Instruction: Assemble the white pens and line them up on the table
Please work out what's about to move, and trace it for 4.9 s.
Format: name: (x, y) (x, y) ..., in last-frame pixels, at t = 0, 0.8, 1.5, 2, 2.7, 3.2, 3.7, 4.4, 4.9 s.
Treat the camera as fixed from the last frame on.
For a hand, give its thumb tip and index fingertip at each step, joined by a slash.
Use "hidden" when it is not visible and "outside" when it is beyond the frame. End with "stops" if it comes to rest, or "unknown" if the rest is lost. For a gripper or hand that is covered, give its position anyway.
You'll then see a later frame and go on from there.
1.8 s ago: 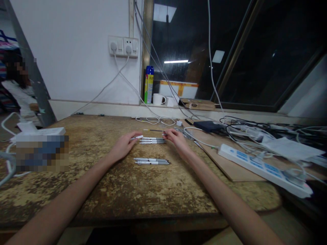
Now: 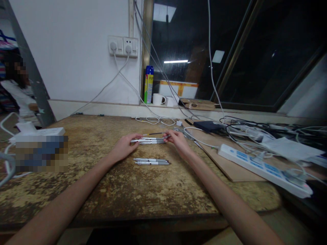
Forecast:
right hand: (166, 131)/(164, 136) (167, 130)/(165, 136) (165, 131)/(164, 135) (163, 133)/(163, 135) (163, 133)/(163, 134) (165, 131)/(164, 135) (166, 131)/(164, 136) (158, 135)/(157, 138) (159, 135)/(157, 140)

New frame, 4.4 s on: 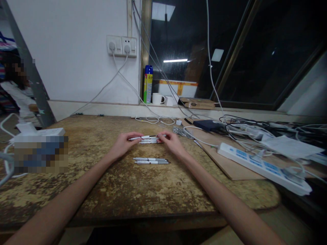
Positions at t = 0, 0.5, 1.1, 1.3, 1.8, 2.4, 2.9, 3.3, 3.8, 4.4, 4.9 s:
white pen: (140, 138) (140, 138) (138, 137) (138, 137) (143, 139) (146, 139) stops
right hand: (157, 135)/(157, 138) (159, 134)/(157, 139) (163, 133)/(162, 131) (163, 133)/(162, 131) (157, 137)/(157, 134) (154, 138)/(155, 137) stops

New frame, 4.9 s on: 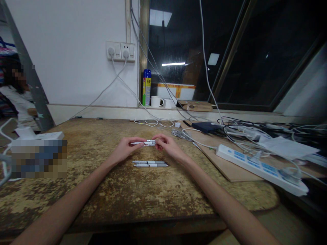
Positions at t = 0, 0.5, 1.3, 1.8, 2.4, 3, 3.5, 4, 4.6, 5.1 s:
white pen: (147, 143) (147, 143) (145, 141) (147, 150) (166, 142) (169, 140) (170, 137) stops
left hand: (144, 144)/(147, 142) (144, 144)/(147, 143) (143, 137)/(145, 136) (149, 145)/(151, 144) (141, 137)/(144, 141) (140, 139)/(143, 143) stops
right hand: (155, 141)/(152, 141) (155, 141)/(152, 141) (151, 144)/(147, 144) (152, 136)/(148, 137) (170, 125)/(170, 128) (176, 123)/(176, 130) (178, 122)/(175, 126) stops

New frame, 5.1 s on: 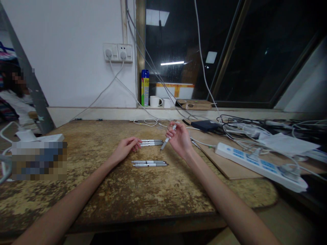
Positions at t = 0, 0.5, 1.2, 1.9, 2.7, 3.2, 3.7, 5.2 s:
white pen: (169, 137) (169, 137) (169, 137) (155, 138) (147, 141) (148, 158) stops
left hand: (139, 140)/(143, 144) (140, 140)/(143, 144) (140, 140)/(143, 144) (144, 143)/(146, 140) (139, 143)/(139, 145) (138, 158)/(139, 160) (139, 159)/(138, 161) (140, 157)/(141, 160)
right hand: (175, 123)/(173, 124) (176, 122)/(173, 124) (176, 120)/(173, 125) (153, 138)/(153, 137) (155, 147)/(155, 149) (155, 160)/(155, 161) (155, 160)/(156, 161) (154, 158)/(154, 159)

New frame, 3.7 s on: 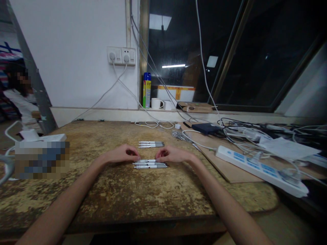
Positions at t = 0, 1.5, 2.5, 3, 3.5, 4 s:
left hand: (140, 160)/(140, 162) (141, 158)/(142, 161) (137, 150)/(140, 149) (137, 148)/(141, 145) (142, 147)/(144, 146) (144, 147)/(146, 148)
right hand: (156, 162)/(157, 162) (155, 159)/(155, 160) (165, 147)/(163, 145) (161, 147)/(161, 147) (153, 150)/(152, 145) (154, 148)/(154, 152)

